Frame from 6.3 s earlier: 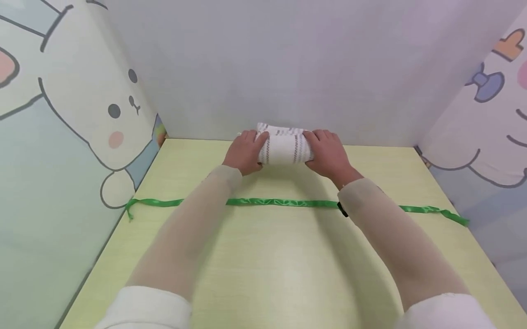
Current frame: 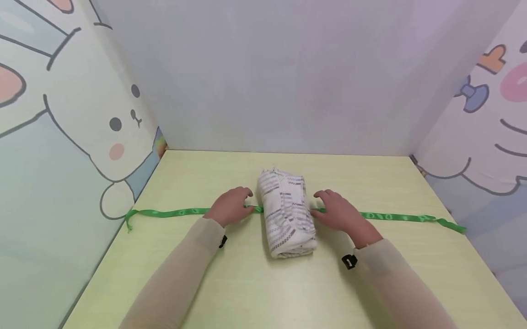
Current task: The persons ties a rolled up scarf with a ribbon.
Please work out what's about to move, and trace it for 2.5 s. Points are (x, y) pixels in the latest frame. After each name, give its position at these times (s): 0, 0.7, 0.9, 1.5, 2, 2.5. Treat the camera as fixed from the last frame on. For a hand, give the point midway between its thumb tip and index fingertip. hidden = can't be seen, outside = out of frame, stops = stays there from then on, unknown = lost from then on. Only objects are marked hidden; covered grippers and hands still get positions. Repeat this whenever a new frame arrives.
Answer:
green ribbon: (259, 209) (259, 210) (259, 210) (259, 207) (258, 197) (258, 191)
left hand: (252, 204) (249, 217) (247, 217) (243, 206) (252, 194) (253, 186)
right hand: (316, 207) (317, 219) (318, 219) (322, 208) (315, 195) (310, 188)

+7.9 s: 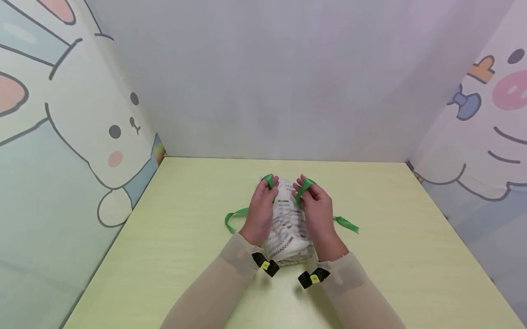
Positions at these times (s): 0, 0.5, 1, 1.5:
green ribbon: (270, 181) (278, 184) (285, 188) (287, 186)
left hand: (275, 180) (285, 184) (293, 186) (289, 186)
right hand: (301, 182) (290, 187) (285, 191) (286, 192)

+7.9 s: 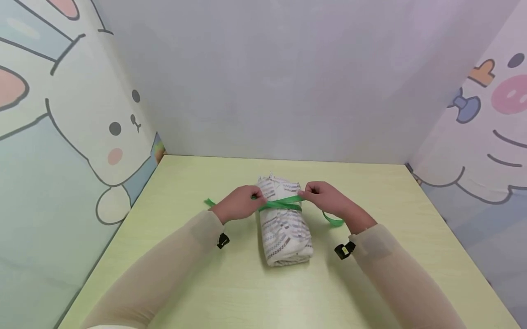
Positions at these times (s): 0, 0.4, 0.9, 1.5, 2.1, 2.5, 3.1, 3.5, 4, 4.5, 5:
left hand: (263, 206) (256, 205) (250, 217) (234, 217) (218, 214) (211, 215) (205, 222) (198, 224) (199, 221) (207, 219) (234, 218)
right hand: (307, 198) (313, 201) (315, 213) (330, 212) (342, 213) (349, 214) (352, 217) (357, 219) (359, 221) (347, 224) (329, 218)

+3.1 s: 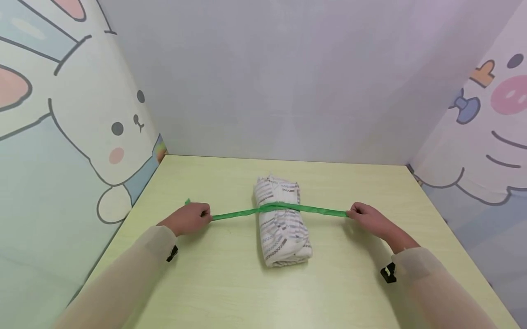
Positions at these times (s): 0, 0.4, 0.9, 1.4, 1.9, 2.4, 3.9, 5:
left hand: (206, 222) (198, 223) (199, 221) (208, 219) (235, 218) (257, 222) (257, 230) (249, 207)
right hand: (352, 217) (358, 219) (359, 221) (348, 224) (329, 218) (307, 218) (305, 226) (307, 203)

